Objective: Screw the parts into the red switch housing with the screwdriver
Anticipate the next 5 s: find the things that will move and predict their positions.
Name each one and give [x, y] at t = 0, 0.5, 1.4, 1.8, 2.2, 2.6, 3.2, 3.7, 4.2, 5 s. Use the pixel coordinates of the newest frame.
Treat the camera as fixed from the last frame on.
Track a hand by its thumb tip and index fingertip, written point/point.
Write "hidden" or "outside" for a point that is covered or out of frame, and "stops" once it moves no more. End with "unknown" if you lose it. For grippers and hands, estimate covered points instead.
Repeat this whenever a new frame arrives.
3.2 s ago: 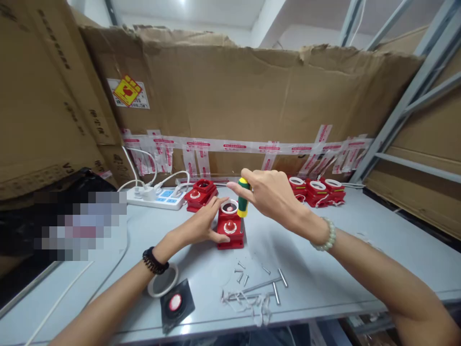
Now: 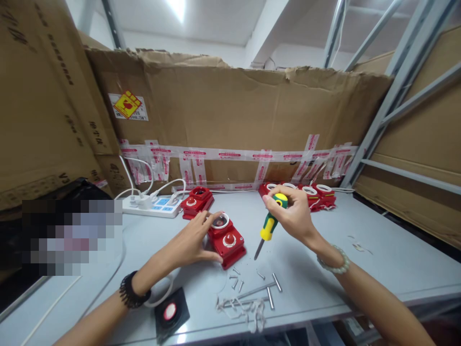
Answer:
green and yellow screwdriver: [270, 224] [262, 232] [255, 235] [264, 223] [264, 218] [267, 219] [266, 221] [264, 221] [240, 224] [244, 220]
small silver screw: [236, 272] [236, 272] [236, 272] [250, 264] [239, 243] [240, 246] [240, 248] [242, 251] stops
right hand: [264, 198]/[269, 207] [258, 208]/[262, 217] [251, 210]/[254, 221] [266, 197]/[267, 207] [272, 196]/[269, 205] [276, 195]/[273, 204] [274, 196]/[272, 206] [268, 198]/[268, 206] [229, 205]/[240, 211] [226, 203]/[245, 202]

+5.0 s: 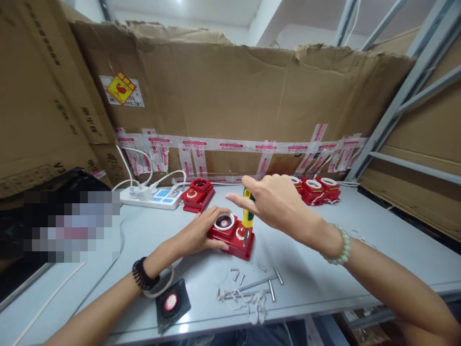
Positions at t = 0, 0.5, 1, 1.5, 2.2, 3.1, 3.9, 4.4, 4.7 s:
green and yellow screwdriver: [249, 213] [246, 214] [246, 217] [245, 217] [251, 220] [251, 216] [247, 227] [247, 221] [247, 215]
right hand: [229, 195]/[249, 194] [231, 196]/[244, 196] [244, 201]/[229, 189] [244, 199]/[228, 189] [241, 199]/[246, 201] [239, 196]/[251, 196] [241, 223]/[228, 213] [242, 216]/[226, 198] [229, 194]/[251, 198]

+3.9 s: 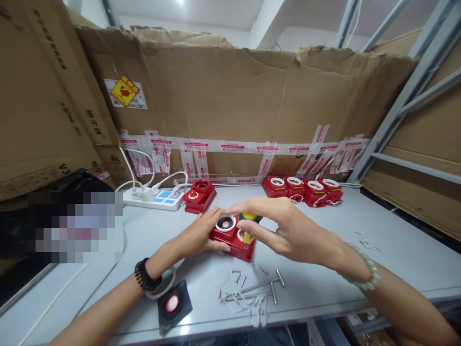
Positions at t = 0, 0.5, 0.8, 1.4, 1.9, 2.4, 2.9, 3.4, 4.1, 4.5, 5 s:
red switch housing: [233, 237] [233, 236] [233, 236] [233, 236] [234, 237] [234, 237] [231, 235] [215, 211] [221, 219] stops
green and yellow screwdriver: [248, 229] [248, 223] [248, 216] [252, 218] [254, 218] [255, 219] [265, 216] [286, 209] [264, 239] [268, 245] [281, 239]
left hand: [230, 250]/[234, 214] [230, 249]/[234, 216] [231, 250]/[234, 211] [231, 250]/[234, 215] [230, 250]/[234, 216] [231, 249]/[234, 216] [222, 249]/[229, 212] [217, 218]/[203, 181] [223, 233]/[219, 202] [222, 239]/[217, 204] [221, 240]/[217, 205]
right hand: [242, 225]/[229, 215] [243, 218]/[227, 199] [231, 196]/[252, 200] [236, 210]/[251, 205] [253, 214]/[237, 196] [241, 202]/[249, 206] [260, 199]/[266, 204] [295, 183]/[295, 190] [261, 210]/[266, 218] [263, 214]/[267, 222] [278, 207]/[282, 220]

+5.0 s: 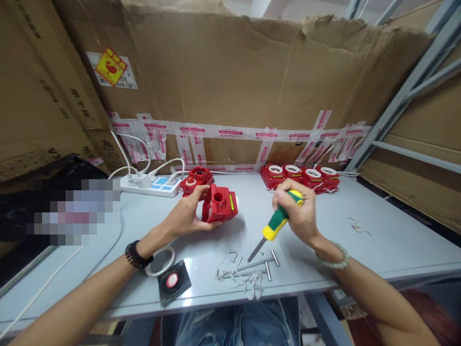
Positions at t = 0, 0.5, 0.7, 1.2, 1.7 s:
green and yellow screwdriver: [277, 221] [271, 249] [265, 258] [282, 227] [308, 186]
metal T-handle key with string: [261, 262] [261, 262] [248, 268] [268, 236] [281, 193]
right hand: [275, 190]/[279, 203] [268, 257]/[263, 260] [259, 266]/[258, 268] [276, 234]/[272, 236] [289, 188]/[290, 188]

